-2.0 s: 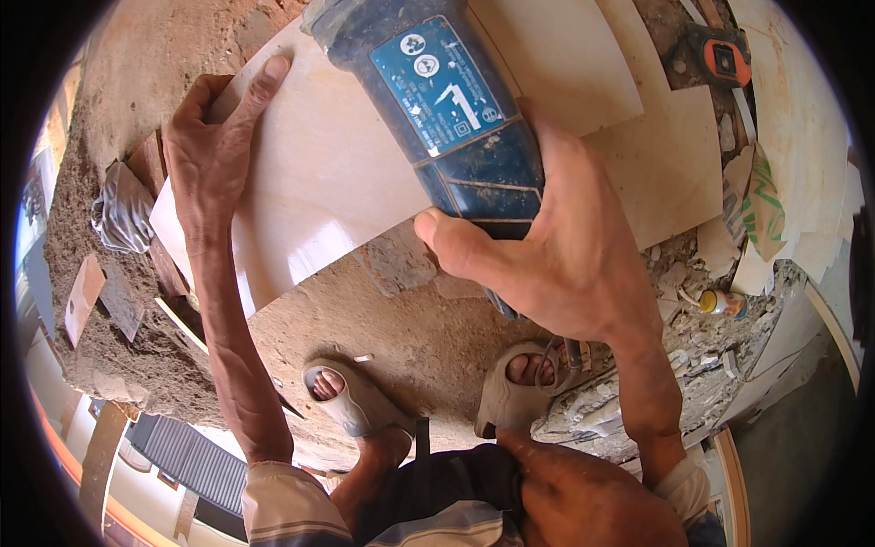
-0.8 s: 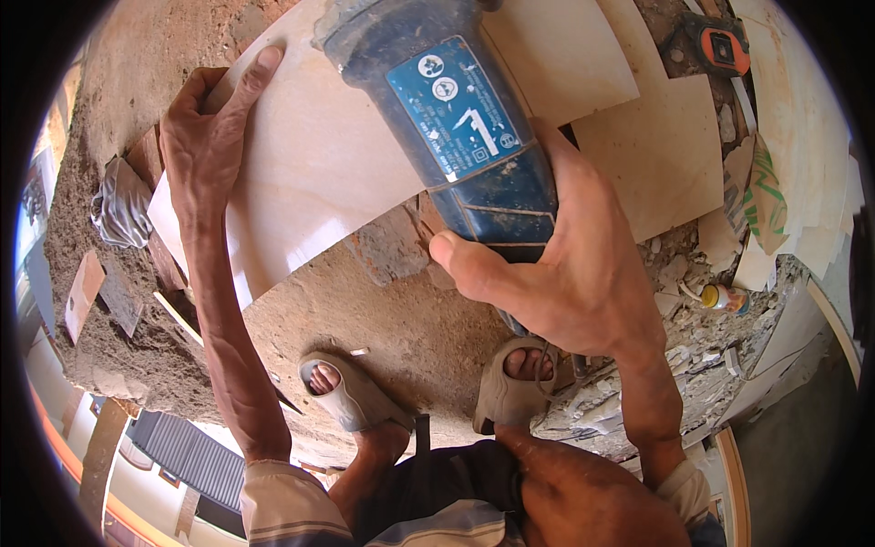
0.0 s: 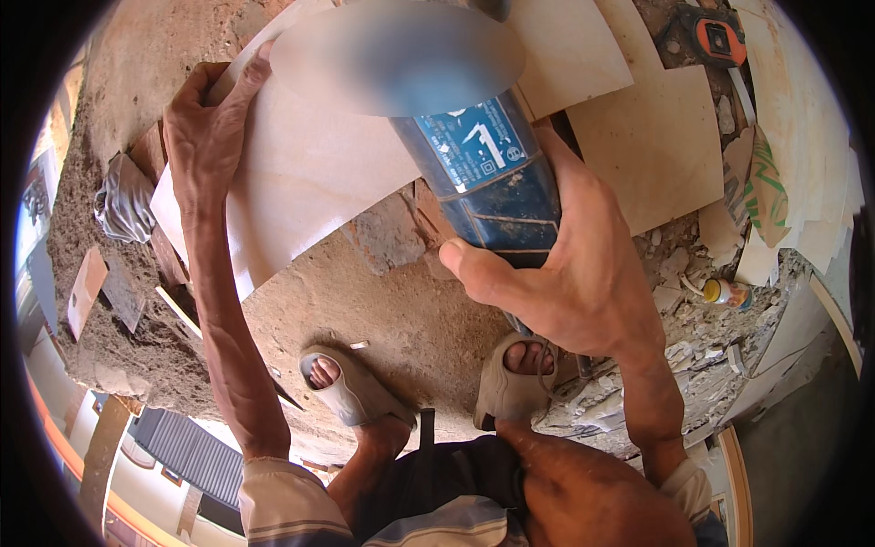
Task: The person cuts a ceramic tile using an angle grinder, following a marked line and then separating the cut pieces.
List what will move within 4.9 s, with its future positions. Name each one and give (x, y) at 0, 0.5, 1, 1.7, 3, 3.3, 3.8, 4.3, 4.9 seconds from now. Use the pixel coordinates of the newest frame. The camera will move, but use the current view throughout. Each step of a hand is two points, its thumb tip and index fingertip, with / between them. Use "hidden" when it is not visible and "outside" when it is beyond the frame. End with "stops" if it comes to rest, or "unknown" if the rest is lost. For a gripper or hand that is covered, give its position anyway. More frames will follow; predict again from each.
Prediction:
blue angle grinder: (462, 134) (474, 148) (483, 161) (496, 182) (509, 206) (515, 211) (523, 227) (498, 172) (407, 31)
large cream ceramic tile: (335, 139) (334, 141) (334, 136) (331, 132) (331, 117) (334, 113) (338, 108) (329, 105) (326, 111)
right hand: (457, 249)/(481, 174) (469, 267)/(491, 174) (479, 285)/(501, 179) (488, 306)/(509, 211) (505, 337)/(530, 251) (509, 341)/(535, 260) (518, 354)/(546, 275) (500, 321)/(530, 227) (411, 132)/(456, 95)

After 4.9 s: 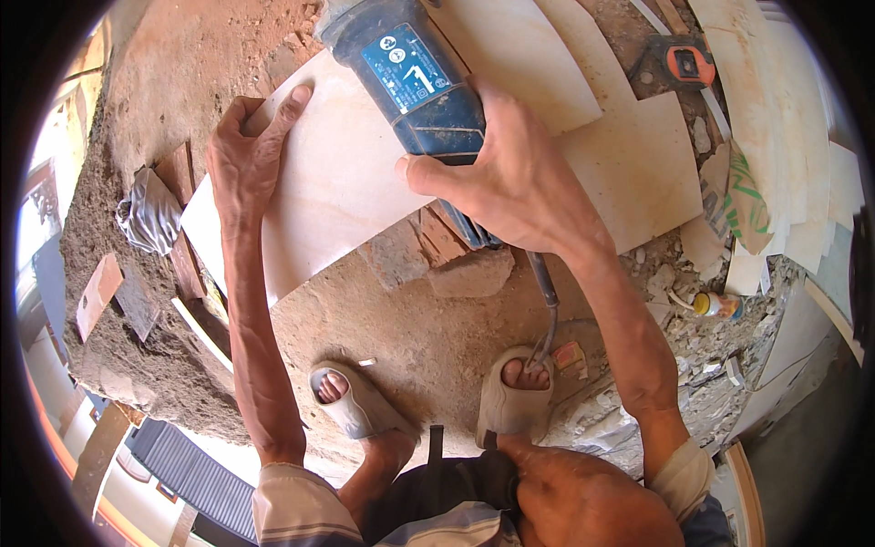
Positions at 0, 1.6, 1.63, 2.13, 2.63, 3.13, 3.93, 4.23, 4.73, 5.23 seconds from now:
blue angle grinder: (414, 85) (403, 80) (404, 80) (412, 89) (418, 97) (422, 101) (425, 104) (430, 112) (437, 120) (441, 125)
right hand: (418, 169)/(454, 138) (402, 151)/(450, 164) (403, 151)/(452, 165) (410, 162)/(456, 179) (419, 176)/(466, 195) (422, 183)/(469, 200) (428, 191)/(470, 207) (431, 195)/(472, 216) (439, 208)/(472, 224) (443, 213)/(472, 224)

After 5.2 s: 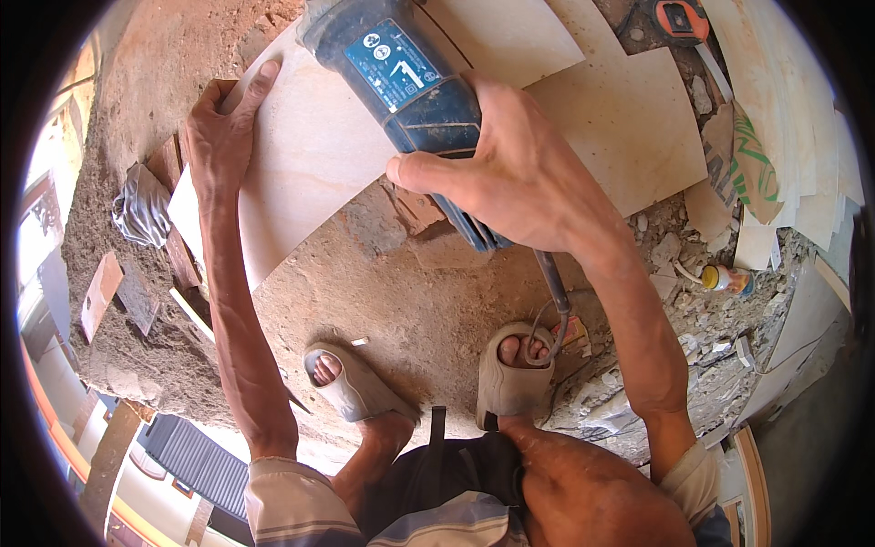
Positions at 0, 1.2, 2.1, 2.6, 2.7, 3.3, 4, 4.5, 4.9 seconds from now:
blue angle grinder: (406, 82) (424, 100) (438, 117) (445, 126) (446, 127) (453, 139) (459, 147) (465, 159) (465, 162)
right hand: (412, 173)/(447, 185) (426, 197)/(460, 178) (445, 216)/(476, 165) (451, 228)/(476, 170) (454, 227)/(476, 173) (460, 247)/(485, 183) (467, 256)/(490, 191) (477, 268)/(500, 202) (478, 271)/(504, 208)

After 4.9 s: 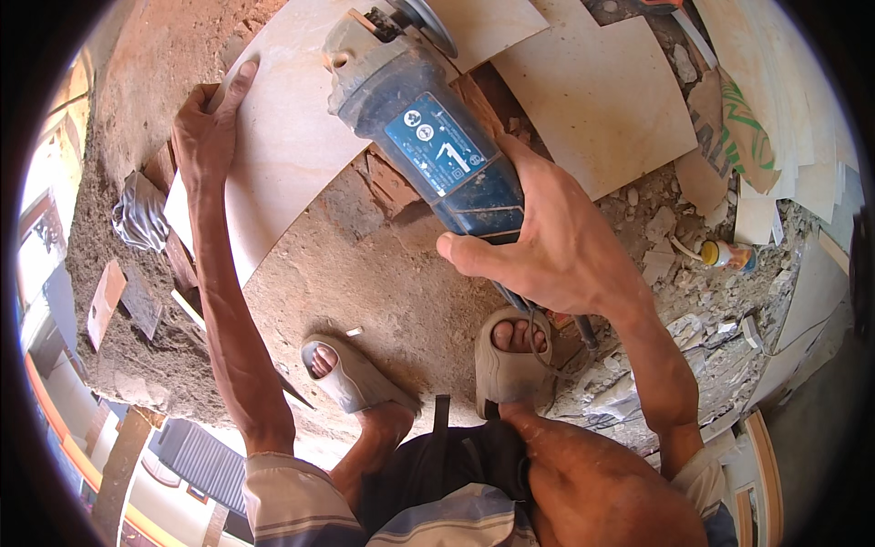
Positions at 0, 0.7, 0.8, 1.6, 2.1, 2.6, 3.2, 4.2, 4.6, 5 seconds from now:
blue angle grinder: (436, 141) (443, 151) (449, 155) (441, 147) (443, 154) (435, 148) (459, 172) (534, 192) (675, 214) (688, 169)
large cream ceramic tile: (305, 105) (305, 106) (307, 107) (302, 108) (301, 110) (295, 108) (301, 102) (218, 193) (315, 99) (276, 164)
left hand: (251, 69)/(233, 99) (255, 73)/(230, 96) (257, 71)/(232, 95) (254, 70)/(227, 101) (247, 70)/(228, 104) (247, 70)/(227, 103) (248, 65)/(222, 91) (477, 289)/(533, 204) (233, 111)/(230, 110) (208, 156)/(214, 183)
right hand: (453, 248)/(482, 186) (458, 257)/(485, 189) (462, 260)/(486, 190) (460, 256)/(488, 187) (468, 262)/(487, 184) (463, 264)/(482, 186) (470, 287)/(497, 192) (487, 334)/(542, 252) (583, 326)/(636, 270) (618, 286)/(666, 239)

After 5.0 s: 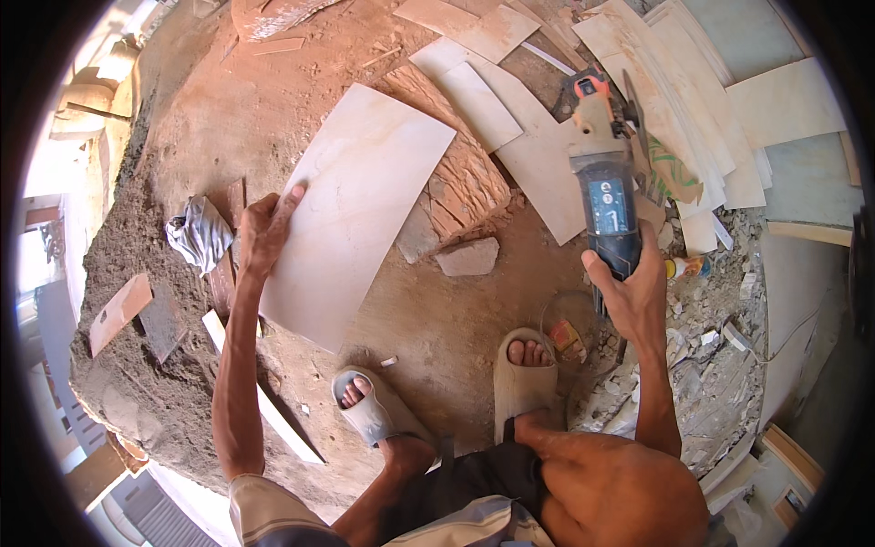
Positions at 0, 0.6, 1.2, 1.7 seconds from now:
blue angle grinder: (608, 181) (424, 132) (441, 153) (461, 168)
large cream ceramic tile: (353, 208) (214, 403) (283, 352) (307, 367)
left hand: (302, 188)/(290, 216) (154, 429)/(165, 462) (196, 378)/(193, 404) (231, 364)/(228, 396)
right hand: (586, 254)/(611, 230) (443, 190)/(472, 148) (438, 194)/(472, 151) (429, 191)/(487, 145)

